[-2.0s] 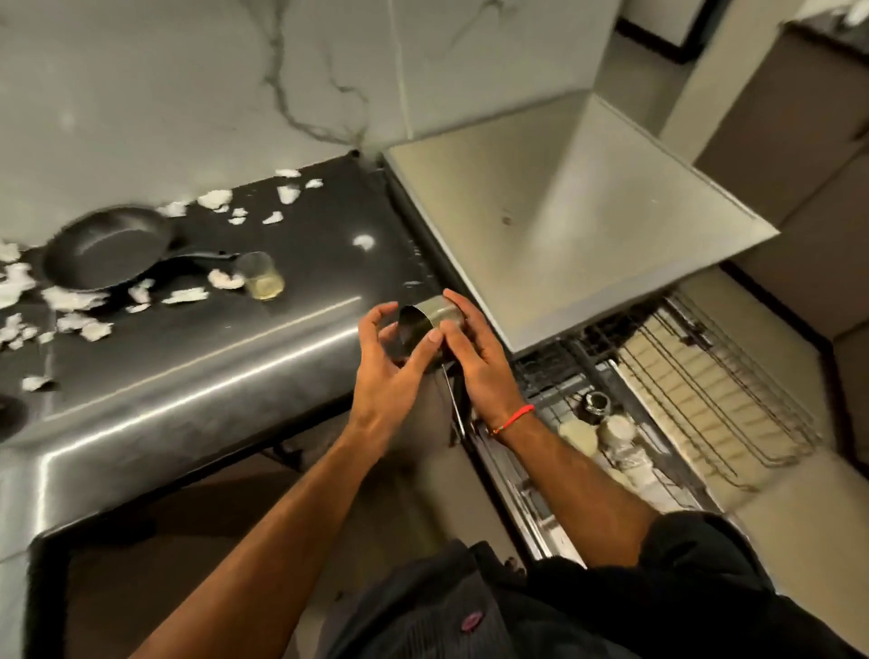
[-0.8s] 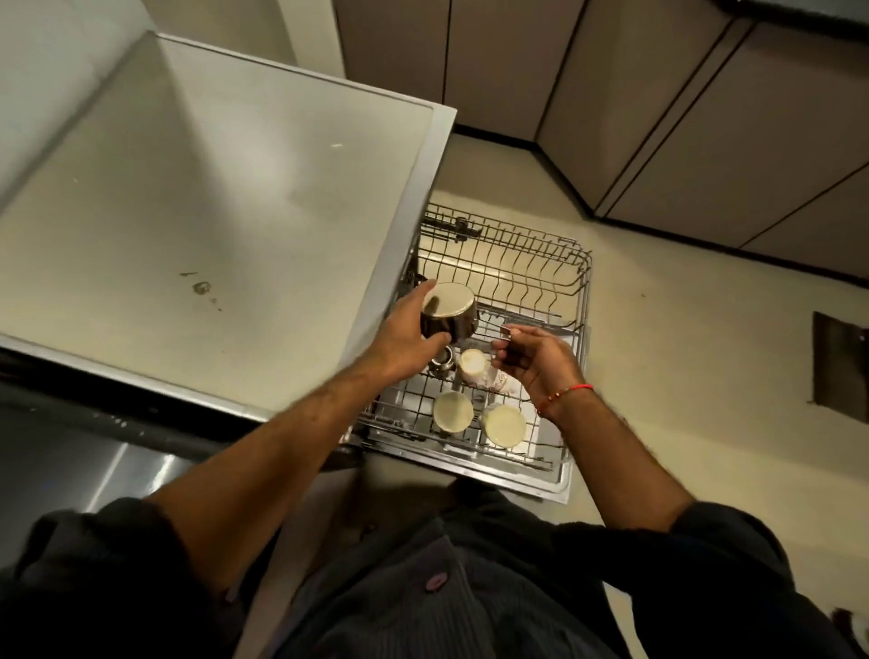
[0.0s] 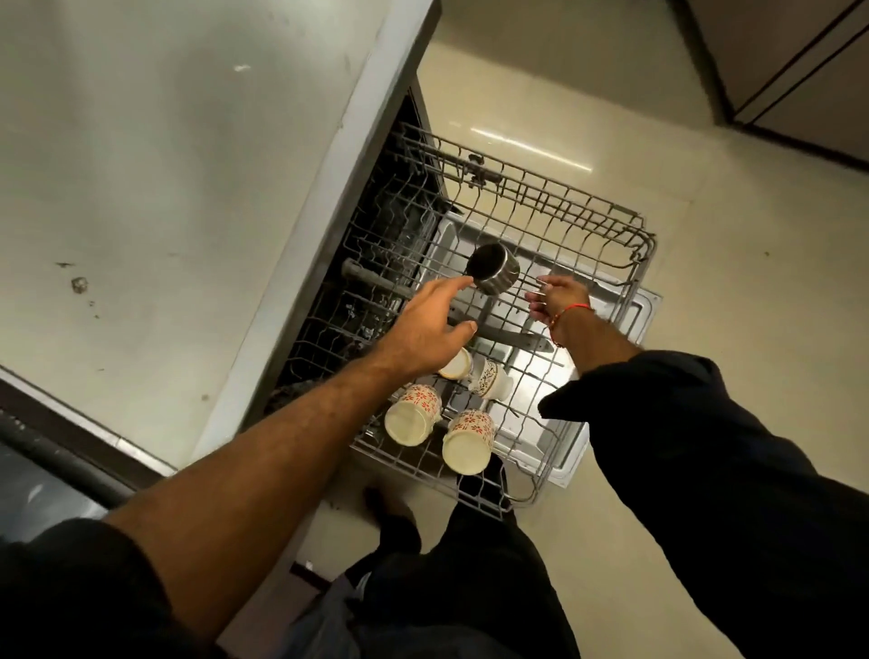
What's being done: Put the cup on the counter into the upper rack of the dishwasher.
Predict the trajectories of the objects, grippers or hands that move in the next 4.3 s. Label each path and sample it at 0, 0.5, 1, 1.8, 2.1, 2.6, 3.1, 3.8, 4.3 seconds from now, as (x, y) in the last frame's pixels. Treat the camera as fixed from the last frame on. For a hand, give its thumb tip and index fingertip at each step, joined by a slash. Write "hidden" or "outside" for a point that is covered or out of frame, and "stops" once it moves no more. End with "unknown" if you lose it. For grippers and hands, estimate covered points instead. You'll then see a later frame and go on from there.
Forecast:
small clear glass: outside outside outside outside outside outside outside (264, 558) (385, 390)
left hand: (472, 321)/(469, 272) (453, 343)/(449, 295) (246, 475)/(231, 433) outside outside outside outside (259, 553)/(257, 512) (337, 466)/(323, 425)
right hand: (553, 297)/(540, 285) (567, 303)/(569, 285) (306, 410)/(289, 407) outside outside outside outside (264, 574)/(263, 523) (386, 404)/(388, 364)

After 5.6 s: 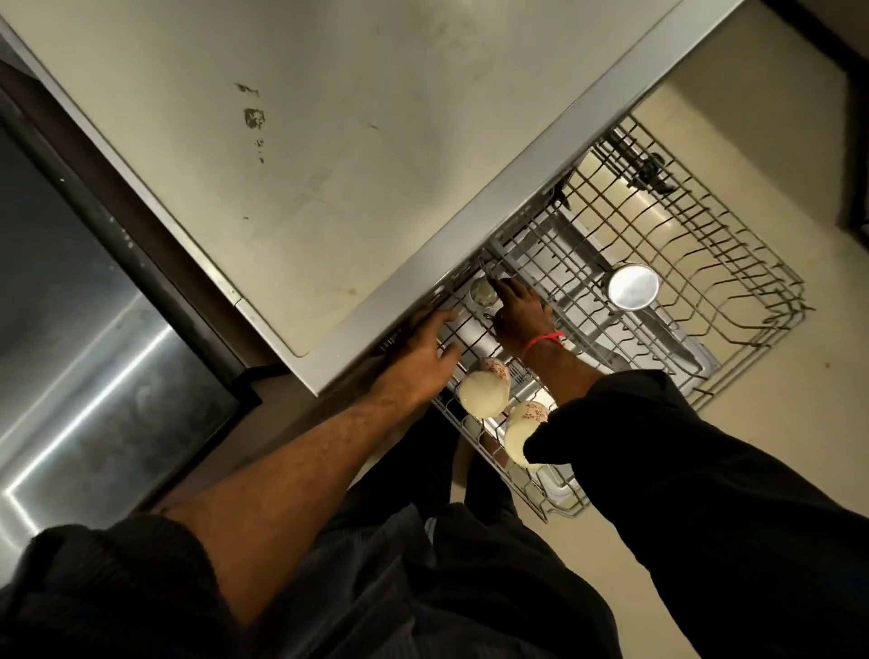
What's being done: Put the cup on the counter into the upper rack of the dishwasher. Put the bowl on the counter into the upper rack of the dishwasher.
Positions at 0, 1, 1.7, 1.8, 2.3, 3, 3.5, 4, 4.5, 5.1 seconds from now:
white scalloped bowl: outside outside outside outside outside outside outside outside outside (547, 595)
left hand: (458, 344)/(458, 312) (173, 554)/(134, 521) outside outside outside outside outside outside outside outside/(487, 564)
right hand: (498, 323)/(493, 277) (205, 519)/(168, 529) outside outside outside outside outside outside outside outside/(580, 578)

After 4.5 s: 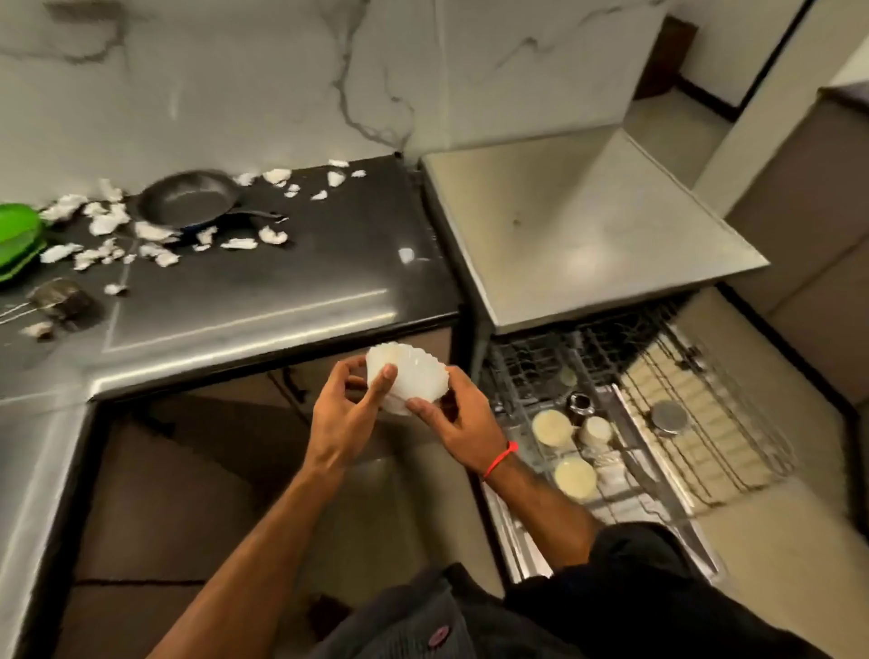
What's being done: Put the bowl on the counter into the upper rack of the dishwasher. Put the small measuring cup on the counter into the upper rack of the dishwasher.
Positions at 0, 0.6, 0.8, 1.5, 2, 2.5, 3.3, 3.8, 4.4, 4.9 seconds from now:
white scalloped bowl: (407, 376) (637, 416) (642, 407) (668, 360) (649, 368) (646, 377) (646, 377) hidden hidden hidden
left hand: (403, 373)/(384, 359) (640, 423)/(596, 387) (641, 410)/(604, 382) (657, 351)/(648, 348) (637, 364)/(635, 352) (628, 367)/(627, 354) (433, 387)/(419, 356) (138, 439)/(114, 410) outside outside
right hand: (422, 400)/(434, 378) (649, 430)/(642, 419) (654, 420)/(655, 409) (665, 365)/(679, 365) (656, 378)/(657, 376) (660, 383)/(657, 375) (477, 357)/(465, 354) (160, 395)/(151, 390) outside outside

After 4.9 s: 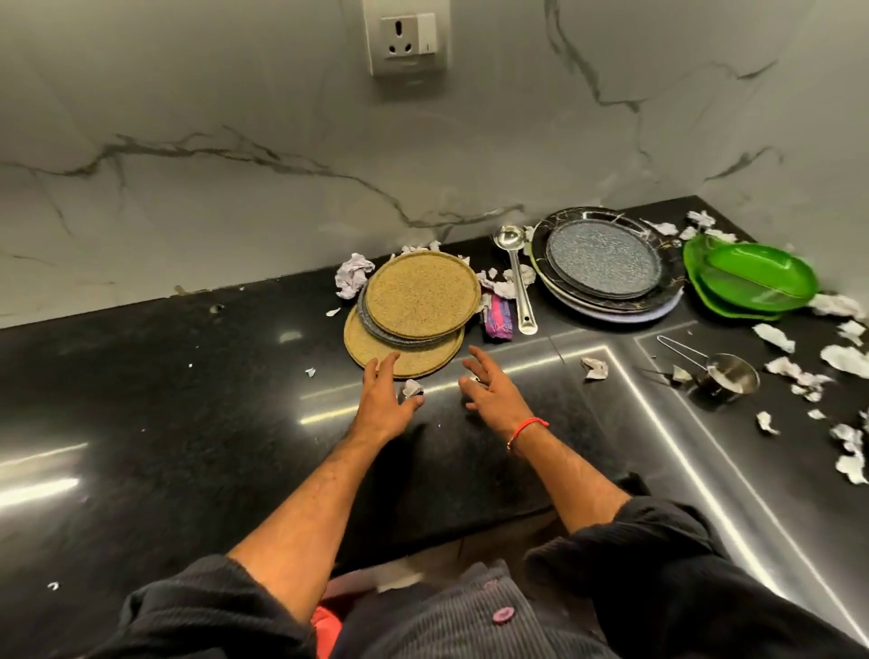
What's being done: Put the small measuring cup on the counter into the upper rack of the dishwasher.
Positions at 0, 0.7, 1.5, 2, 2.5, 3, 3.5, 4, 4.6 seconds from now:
tan speckled plate: (422, 294) (422, 294) (422, 294) (426, 290) (412, 313) (407, 363) (406, 387) (420, 378) (526, 449)
gray speckled plate: (396, 338) (396, 338) (396, 338) (393, 330) (388, 365) (396, 428) hidden hidden (438, 376)
tan speckled plate: (402, 355) (402, 355) (402, 355) (410, 355) (398, 390) (391, 446) (348, 430) stops
left hand: (422, 399)/(396, 357) (416, 387)/(395, 348) (389, 321)/(373, 337) (402, 328)/(370, 333) (396, 382)/(369, 380) (382, 400)/(363, 440) (378, 430)/(362, 441) (373, 397)/(367, 408) (468, 428)/(469, 433)
right hand: (462, 381)/(470, 348) (462, 401)/(466, 350) (448, 389)/(466, 331) (437, 391)/(457, 335) (431, 390)/(422, 340) (440, 426)/(423, 418) (450, 428)/(466, 388) (488, 443)/(475, 401) (552, 568)/(569, 501)

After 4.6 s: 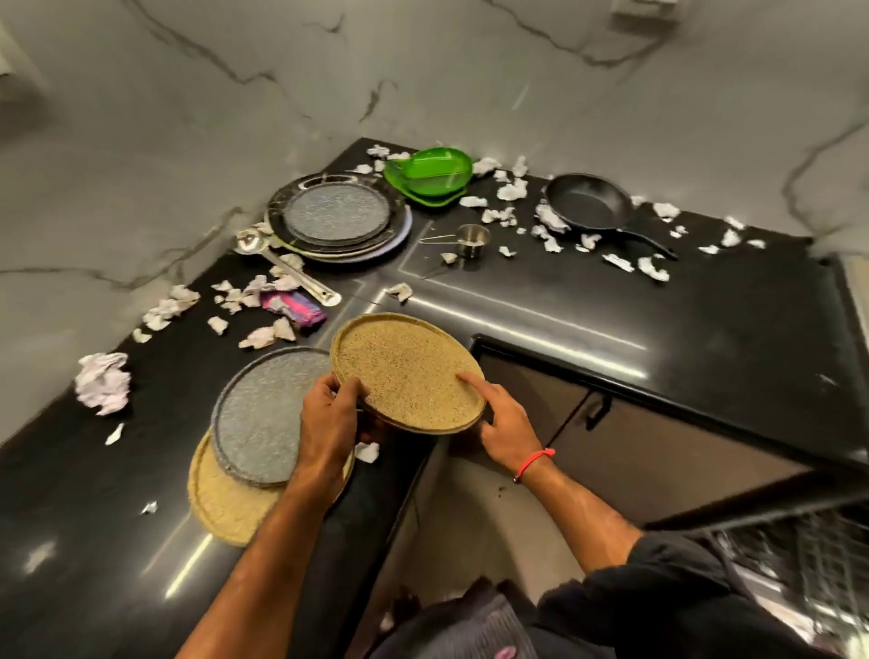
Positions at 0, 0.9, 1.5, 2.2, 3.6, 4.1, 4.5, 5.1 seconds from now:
small steel measuring cup with wire handle: (471, 240) (471, 240) (471, 240) (471, 240) (471, 240) (471, 240) (476, 245) (455, 319)
tan speckled plate: (407, 372) outside outside (544, 458) (284, 421) stops
left hand: (360, 389)/(364, 392) outside outside (515, 522)/(494, 491) (350, 398)/(301, 379) (456, 315)/(438, 292) (449, 320)/(435, 298) (449, 337)/(428, 309)
right hand: (483, 426)/(459, 378) outside outside (685, 545)/(676, 473) (476, 279)/(462, 256) (490, 275)/(469, 255) (479, 268)/(470, 265) (483, 341)/(474, 345)

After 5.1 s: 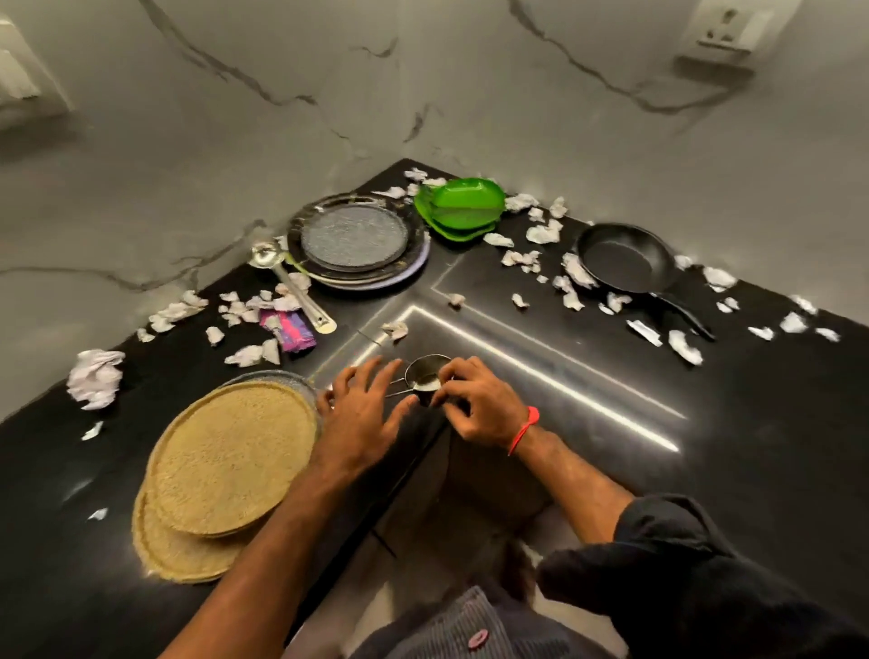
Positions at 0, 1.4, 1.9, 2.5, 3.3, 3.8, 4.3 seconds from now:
small steel measuring cup with wire handle: (429, 376) outside outside outside outside outside outside
left hand: (415, 398)/(402, 361) outside outside outside outside outside outside
right hand: (453, 408)/(443, 410) outside outside outside outside outside outside

